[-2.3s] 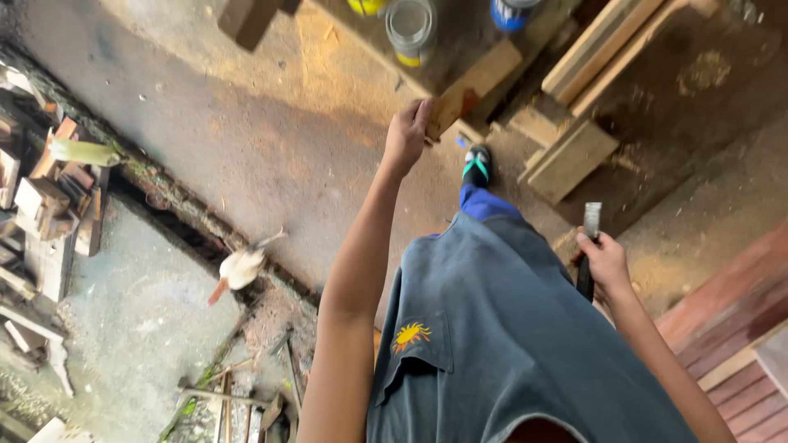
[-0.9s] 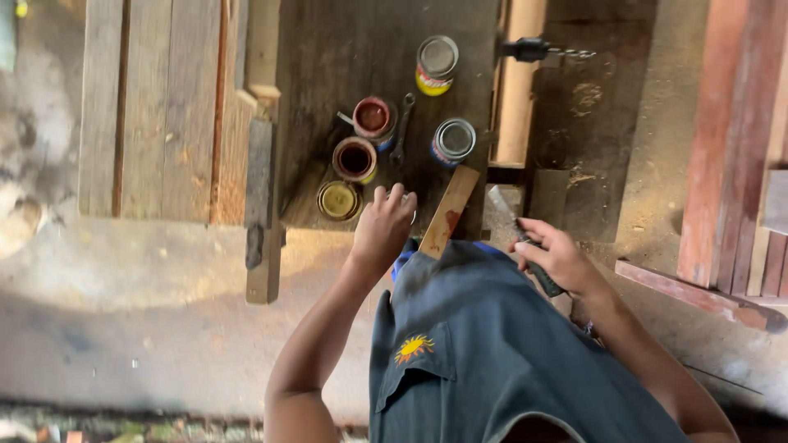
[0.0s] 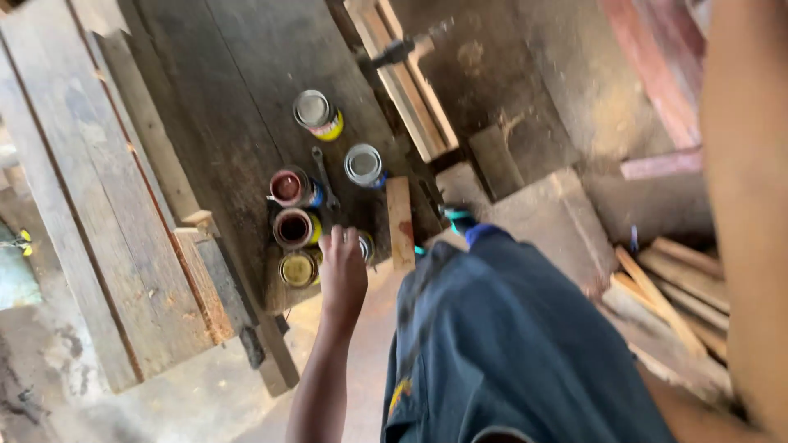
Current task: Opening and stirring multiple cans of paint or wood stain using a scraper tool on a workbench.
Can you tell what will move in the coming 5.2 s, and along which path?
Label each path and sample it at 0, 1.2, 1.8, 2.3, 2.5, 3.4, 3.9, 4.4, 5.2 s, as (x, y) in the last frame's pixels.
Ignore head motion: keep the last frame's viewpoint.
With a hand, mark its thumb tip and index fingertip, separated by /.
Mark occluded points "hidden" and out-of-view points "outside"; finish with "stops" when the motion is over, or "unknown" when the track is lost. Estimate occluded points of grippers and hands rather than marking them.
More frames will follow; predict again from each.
black-handled metal scraper: hidden (341, 245) (330, 240) (345, 224) (344, 224) (361, 225) (371, 230) (359, 248) (385, 235)
round silver can lid: (361, 246) (363, 286) (360, 287) (359, 287) (358, 289) (357, 285) (363, 285) (367, 282) (321, 279)
left hand: (356, 265)/(351, 244) (374, 296)/(331, 270) (368, 296)/(333, 265) (363, 296)/(334, 261) (354, 295)/(333, 262) (351, 292)/(333, 265) (368, 295)/(334, 267) (371, 292)/(335, 268) (330, 286)/(285, 285)
right hand: (657, 35)/(665, 51) (354, 246)/(349, 231) (336, 240)/(341, 232) (340, 239)/(345, 233) (345, 230)/(347, 229) (372, 226)/(362, 225) (382, 235)/(371, 228) (374, 256)/(362, 244) (397, 243)/(380, 232)

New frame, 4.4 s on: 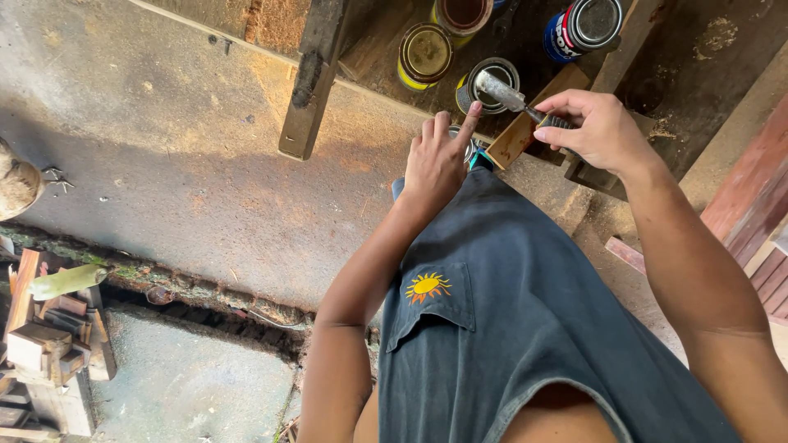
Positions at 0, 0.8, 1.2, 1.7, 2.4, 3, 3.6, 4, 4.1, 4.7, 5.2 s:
black-handled metal scraper: (532, 112) (598, 131) (600, 152) (586, 150) (591, 164) (588, 160) (567, 150) (565, 151) (565, 151) (582, 153) (564, 142)
small flat wooden board: (532, 119) (532, 119) (532, 119) (532, 119) (532, 119) (543, 114) (544, 115) (546, 112) stops
round silver can lid: (458, 145) (455, 99) (505, 82) (512, 77) (511, 85) (490, 83) stops
left hand: (464, 158)/(476, 104) (476, 116)/(458, 66) (512, 110)/(509, 54) (513, 110)/(529, 57) (526, 117)/(528, 77) (515, 172)/(500, 131) (526, 163)/(504, 134) (526, 159)/(503, 135) (527, 159)/(503, 135) (526, 152)/(506, 140) (528, 150)/(507, 138)
right hand: (539, 136)/(536, 111) (605, 151)/(592, 122) (607, 176)/(600, 152) (595, 178)/(595, 156) (597, 188)/(599, 164) (594, 171)/(590, 157) (573, 178)/(574, 153) (574, 184)/(571, 157) (572, 184)/(570, 158) (584, 161)/(583, 140) (571, 166)/(571, 141)

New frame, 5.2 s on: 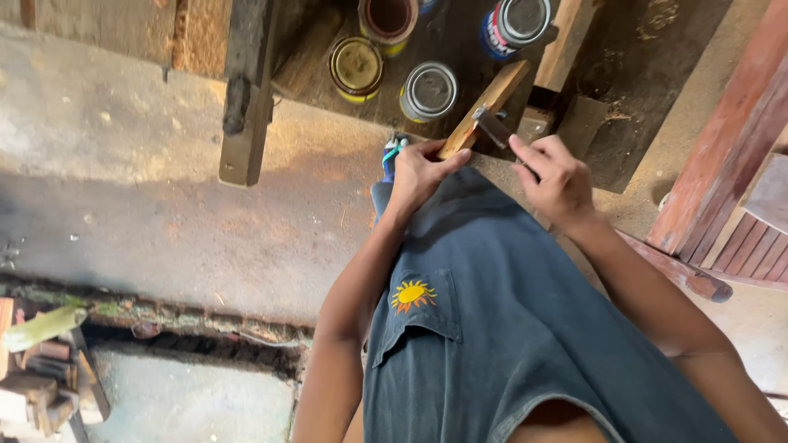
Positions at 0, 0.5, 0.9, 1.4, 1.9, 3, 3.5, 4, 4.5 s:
black-handled metal scraper: (506, 143) (524, 158) (518, 160) (592, 158) (665, 135) (634, 147) (664, 128) (670, 83) (651, 72)
blue epoxy can: (513, 27) (513, 27) (513, 27) (513, 27) (513, 27) (525, 32) (532, 31) (528, 28) (524, 26)
left hand: (470, 154)/(451, 142) (464, 154)/(446, 142) (461, 151)/(444, 139) (467, 163)/(426, 130) (409, 65)/(398, 44) (496, 71)/(513, 39) (538, 17)/outside (538, 27)/outside (543, 42)/outside
right hand: (515, 165)/(512, 141) (523, 170)/(522, 144) (520, 172)/(519, 148) (596, 167)/(591, 145) (670, 151)/(649, 126) (631, 165)/(628, 134) (663, 146)/(658, 112) (671, 106)/(660, 68) (650, 97)/(649, 62)

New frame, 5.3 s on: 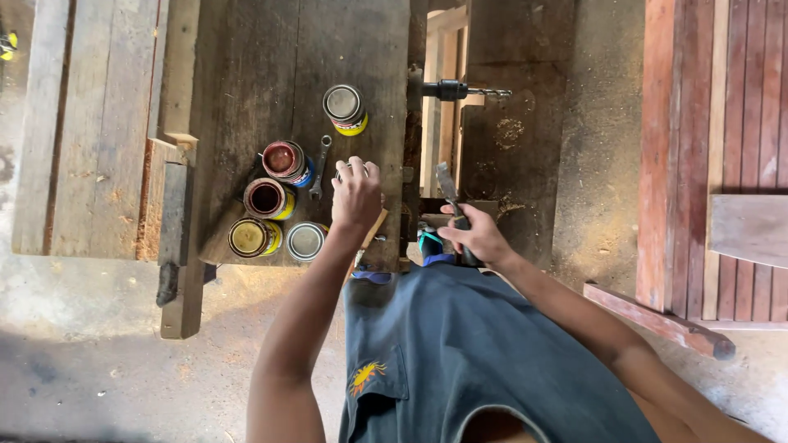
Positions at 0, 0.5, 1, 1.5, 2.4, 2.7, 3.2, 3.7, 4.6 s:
black-handled metal scraper: (456, 209) (382, 167) (375, 170) (371, 177) (360, 180) (348, 181) (367, 179) stops
round silver can lid: (355, 175) (360, 181) (361, 181) (342, 180) (365, 231) (366, 230) (367, 230) (367, 231) hidden
left hand: (371, 190)/(365, 171) (369, 193)/(359, 174) (364, 192)/(356, 175) (352, 185)/(341, 171) (372, 242)/(346, 206) (374, 241)/(347, 205) (368, 239)/(346, 206) stops
right hand: (440, 232)/(444, 212) (355, 201)/(370, 176) (361, 190)/(367, 177) (351, 209)/(364, 173) (378, 184)/(384, 174) (369, 175)/(373, 174) (380, 185)/(369, 172) (385, 187)/(374, 173) (386, 190)/(373, 176)

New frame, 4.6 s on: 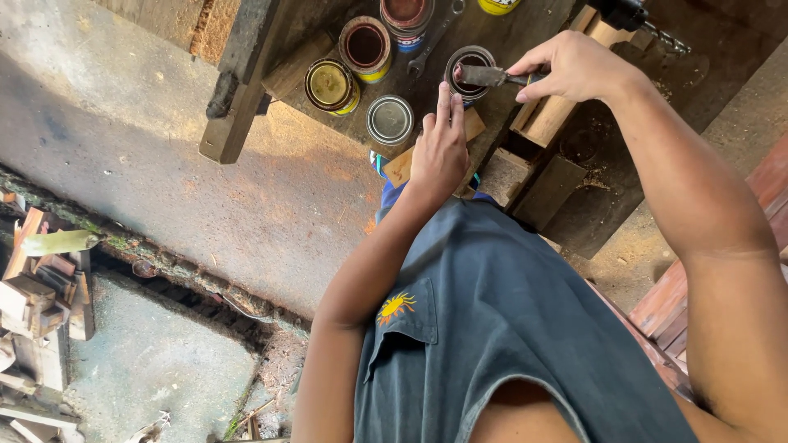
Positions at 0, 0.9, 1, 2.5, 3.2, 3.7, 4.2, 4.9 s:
black-handled metal scraper: (507, 79) (585, 90) (597, 105) (432, 183) (425, 183) (425, 183) (422, 189) (419, 188)
small flat wooden board: (432, 148) (432, 148) (432, 148) (418, 142) stops
left hand: (455, 145)/(455, 94) (485, 89)/(494, 46) (487, 92)/(498, 46) (391, 177)/(381, 155) (388, 176)/(386, 161) stops
right hand: (519, 100)/(509, 74) (586, 121)/(593, 94) (596, 132)/(600, 105) (440, 199)/(433, 174) (428, 202)/(419, 179) (423, 200)/(416, 178) (418, 201)/(412, 180) (416, 200)/(409, 177)

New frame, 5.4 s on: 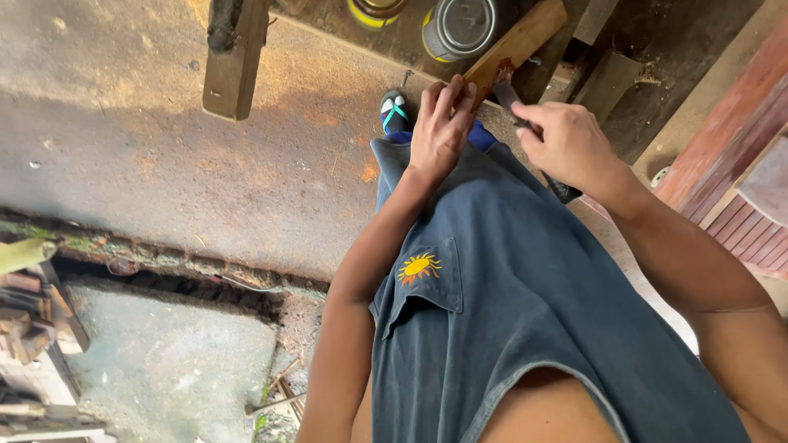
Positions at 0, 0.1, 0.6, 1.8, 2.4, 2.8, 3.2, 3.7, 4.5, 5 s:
right hand: (521, 131)/(514, 104) (524, 127)/(518, 99) (532, 130)/(516, 103) (528, 113)/(519, 92) (532, 119)/(519, 102) (532, 124)/(522, 97) (518, 121)/(515, 104) (537, 123)/(532, 98) (523, 123)/(515, 101) (524, 124)/(515, 104)

